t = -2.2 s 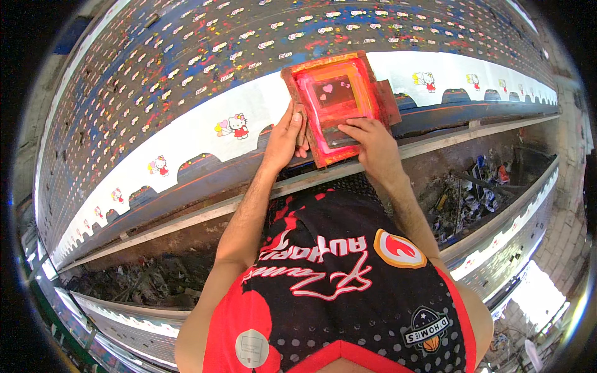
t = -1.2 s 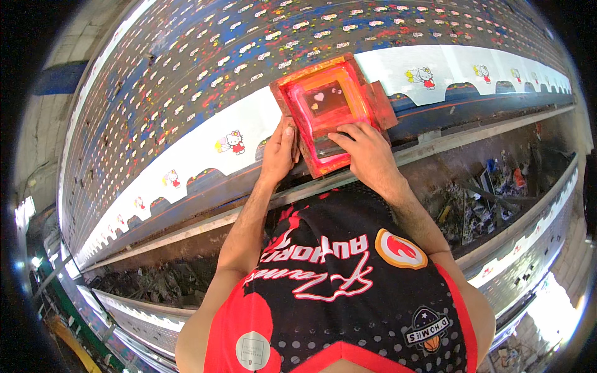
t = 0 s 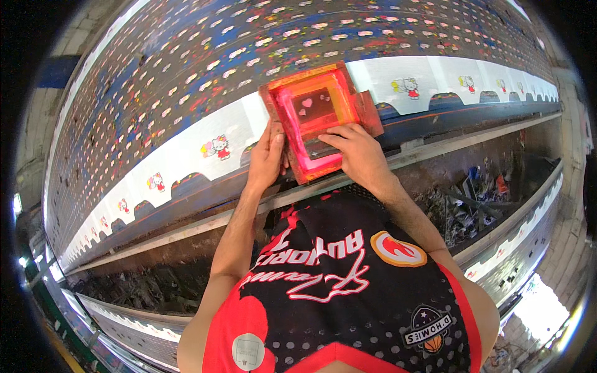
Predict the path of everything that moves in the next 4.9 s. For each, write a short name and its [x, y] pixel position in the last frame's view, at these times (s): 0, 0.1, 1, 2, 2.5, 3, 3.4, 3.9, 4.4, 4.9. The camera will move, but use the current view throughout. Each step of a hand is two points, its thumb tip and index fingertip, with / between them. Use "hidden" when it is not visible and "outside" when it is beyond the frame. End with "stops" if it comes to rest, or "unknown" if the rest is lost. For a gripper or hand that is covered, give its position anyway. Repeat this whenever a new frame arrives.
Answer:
red wooden screen-printing frame: [317, 120] [336, 112] [397, 100] [418, 99] [462, 92] [456, 91] [459, 94] [473, 91] [497, 92] [492, 91]
small dark squeegee: [325, 146] [343, 138] [410, 122] [429, 122] [470, 111] [467, 92] [465, 95] [481, 107] [504, 106] [501, 95]
left hand: [280, 133]/[272, 117] [298, 126]/[287, 107] [367, 104]/[362, 95] [391, 108]/[373, 90] [441, 94]/[426, 81] [441, 91]/[428, 79] [446, 97]/[428, 84] [455, 97]/[439, 79] [486, 93]/[473, 82] [487, 90]/[476, 83]
right hand: [344, 152]/[324, 136] [363, 143]/[344, 127] [423, 126]/[410, 112] [442, 127]/[430, 112] [475, 119]/[471, 104] [473, 97]/[466, 85] [474, 103]/[465, 90] [488, 114]/[482, 100] [508, 113]/[505, 100] [504, 99]/[501, 89]

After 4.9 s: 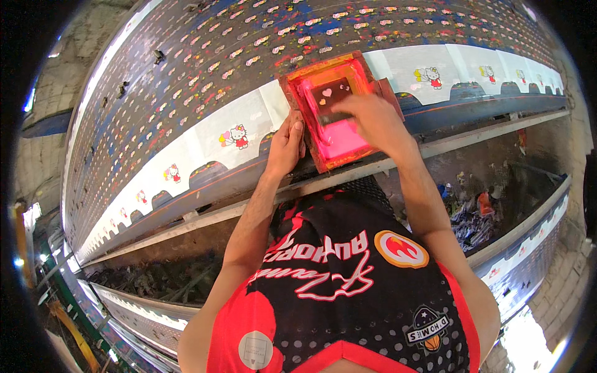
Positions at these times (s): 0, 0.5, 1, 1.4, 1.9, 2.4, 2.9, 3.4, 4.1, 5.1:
red wooden screen-printing frame: [337, 110] [341, 111] [348, 105] [425, 90] [424, 89] [422, 89] [427, 90] [465, 83] [478, 83] [494, 83]
small dark squeegee: [339, 116] [345, 126] [358, 132] [436, 114] [436, 115] [416, 62] [436, 112] [475, 107] [490, 98] [503, 104]
left hand: [299, 120]/[301, 110] [307, 122]/[298, 109] [314, 123]/[300, 101] [400, 98]/[380, 83] [387, 94]/[383, 87] [397, 91]/[385, 81] [398, 98]/[380, 82] [445, 95]/[424, 75] [466, 84]/[452, 75] [480, 90]/[463, 71]
right hand: [353, 120]/[337, 106] [364, 131]/[344, 116] [379, 138]/[358, 122] [449, 122]/[437, 104] [449, 122]/[438, 106] [423, 66]/[410, 55] [452, 119]/[437, 103] [485, 114]/[476, 98] [496, 101]/[489, 89] [510, 111]/[504, 96]

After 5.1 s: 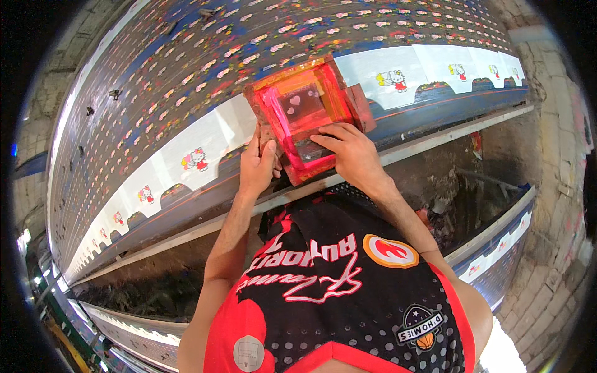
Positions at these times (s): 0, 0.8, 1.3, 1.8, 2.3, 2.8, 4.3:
red wooden screen-printing frame: [305, 118] [390, 93] [387, 94] [390, 92] [453, 81] [453, 82] [490, 78]
small dark squeegee: [315, 148] [400, 122] [383, 74] [402, 119] [462, 104] [463, 105] [498, 96]
left hand: [273, 141]/[259, 119] [358, 101]/[350, 92] [359, 102]/[354, 92] [359, 107]/[344, 90] [436, 91]/[420, 73] [434, 85]/[423, 77] [479, 79]/[464, 65]
right hand: [340, 151]/[316, 136] [414, 124]/[400, 112] [396, 78]/[380, 65] [419, 125]/[403, 109] [472, 111]/[463, 96] [472, 112]/[463, 98] [504, 104]/[499, 91]

